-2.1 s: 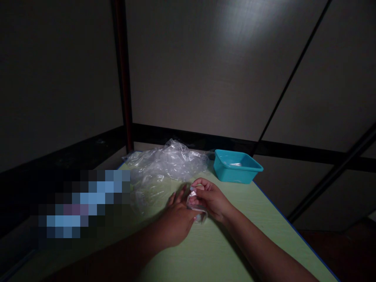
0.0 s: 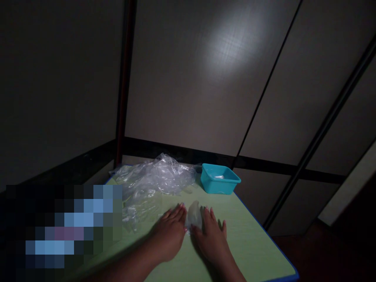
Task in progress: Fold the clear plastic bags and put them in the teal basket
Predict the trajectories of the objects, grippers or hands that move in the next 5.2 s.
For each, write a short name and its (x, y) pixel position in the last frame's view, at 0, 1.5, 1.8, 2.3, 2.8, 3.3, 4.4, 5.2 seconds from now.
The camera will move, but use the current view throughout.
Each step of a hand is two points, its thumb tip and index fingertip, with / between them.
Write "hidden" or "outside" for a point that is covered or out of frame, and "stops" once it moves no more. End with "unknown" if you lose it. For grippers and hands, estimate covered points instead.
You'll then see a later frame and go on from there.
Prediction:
small clear plastic bag: (193, 217) (181, 217) (179, 219) (178, 222) (177, 222) (174, 225) (175, 228) (169, 226)
left hand: (186, 228)/(190, 214) (184, 227)/(192, 218) (173, 205)/(176, 202) (179, 211)/(175, 206) (174, 209)/(169, 213) (167, 210)/(169, 204) (166, 234)/(164, 235) (159, 233)/(158, 236)
right hand: (197, 227)/(203, 208) (191, 228)/(190, 202) (194, 231)/(190, 203) (194, 232)/(191, 203) (194, 231)/(190, 203) (193, 231)/(188, 203) (192, 229)/(186, 206) (182, 231)/(173, 209)

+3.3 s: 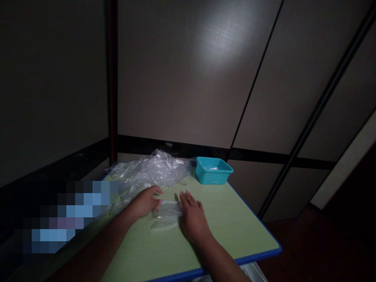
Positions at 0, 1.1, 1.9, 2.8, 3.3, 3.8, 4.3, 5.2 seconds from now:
small clear plastic bag: (168, 214) (168, 216) (162, 215) (155, 217) (156, 218) (155, 219) (158, 223) (161, 221)
left hand: (161, 200)/(163, 195) (160, 221)/(158, 222) (154, 221)/(152, 223) (145, 226)/(152, 204) (146, 226)/(156, 213) (140, 229)/(153, 222) (156, 231)/(164, 223) (159, 235)/(163, 224)
right hand: (186, 218)/(181, 193) (185, 216)/(179, 197) (175, 218)/(166, 199) (167, 224)/(155, 211) (164, 226)/(153, 213) (163, 226)/(152, 215) (157, 230)/(151, 216) (174, 227)/(162, 209)

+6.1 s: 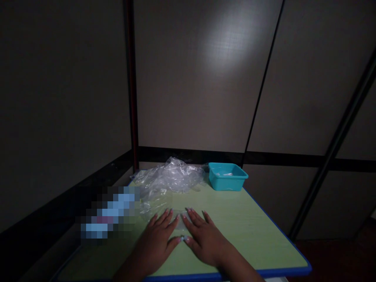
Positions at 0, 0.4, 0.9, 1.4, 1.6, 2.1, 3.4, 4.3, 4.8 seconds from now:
small clear plastic bag: (180, 223) (184, 221) (194, 226) (188, 222) (182, 220) (177, 221) (190, 227) (194, 230) (192, 229)
left hand: (179, 238)/(181, 218) (178, 234)/(181, 215) (201, 235)/(198, 214) (185, 230)/(182, 211) (181, 229)/(182, 212) (178, 228)/(177, 211) (190, 241)/(192, 217) (188, 237)/(190, 219) (190, 241)/(189, 219)
right hand: (186, 241)/(182, 217) (189, 256)/(186, 224) (189, 258)/(186, 222) (189, 256)/(187, 225) (189, 227)/(187, 207) (178, 226)/(181, 207) (186, 248)/(189, 218) (208, 270)/(201, 244) (203, 253)/(194, 239)

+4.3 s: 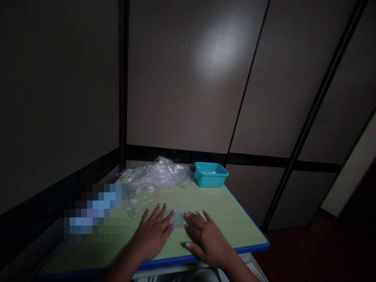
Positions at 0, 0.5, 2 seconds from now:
small clear plastic bag: (179, 219) (177, 219) (184, 204)
left hand: (173, 226)/(176, 212) (174, 230)/(174, 211) (183, 219)/(181, 201)
right hand: (189, 249)/(184, 230) (185, 237)/(178, 227) (187, 191)/(187, 197)

